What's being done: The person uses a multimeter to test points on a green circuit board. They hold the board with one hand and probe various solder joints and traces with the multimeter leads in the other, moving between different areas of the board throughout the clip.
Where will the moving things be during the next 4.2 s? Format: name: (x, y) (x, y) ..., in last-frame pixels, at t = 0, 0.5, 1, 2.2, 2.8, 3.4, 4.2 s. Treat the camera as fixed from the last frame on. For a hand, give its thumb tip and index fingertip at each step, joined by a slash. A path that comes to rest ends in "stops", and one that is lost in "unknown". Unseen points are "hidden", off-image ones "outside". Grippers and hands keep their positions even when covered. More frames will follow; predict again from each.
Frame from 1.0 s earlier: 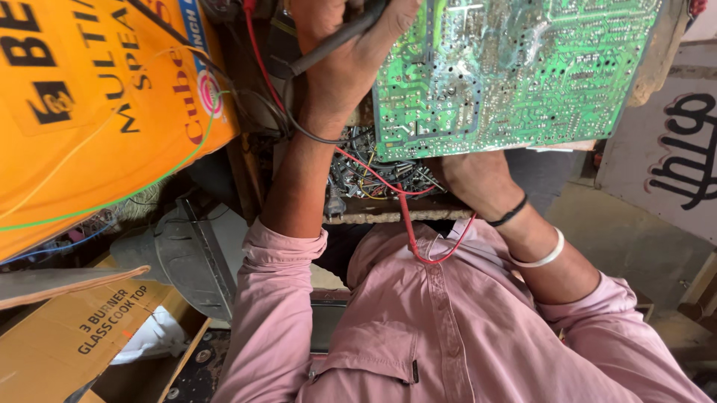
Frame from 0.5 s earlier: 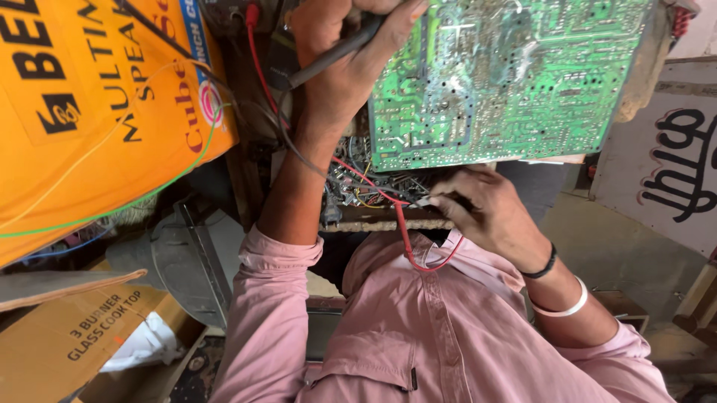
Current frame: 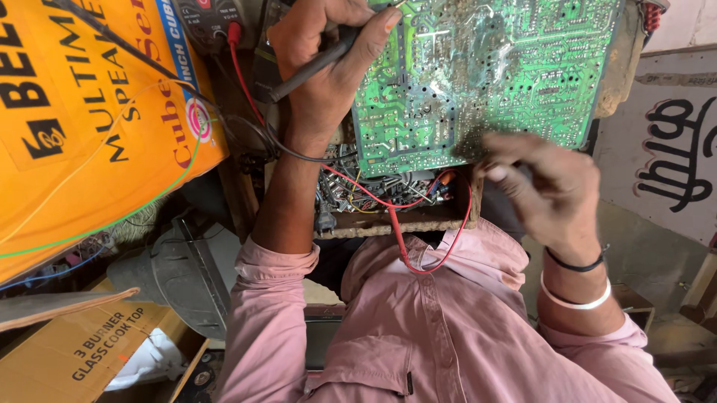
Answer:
right hand: (490, 171)/(486, 155) (477, 129)/(484, 122) (470, 101)/(476, 100) (462, 120)/(456, 95) (485, 108)/(485, 89) (472, 94)/(468, 79) (478, 96)/(472, 80)

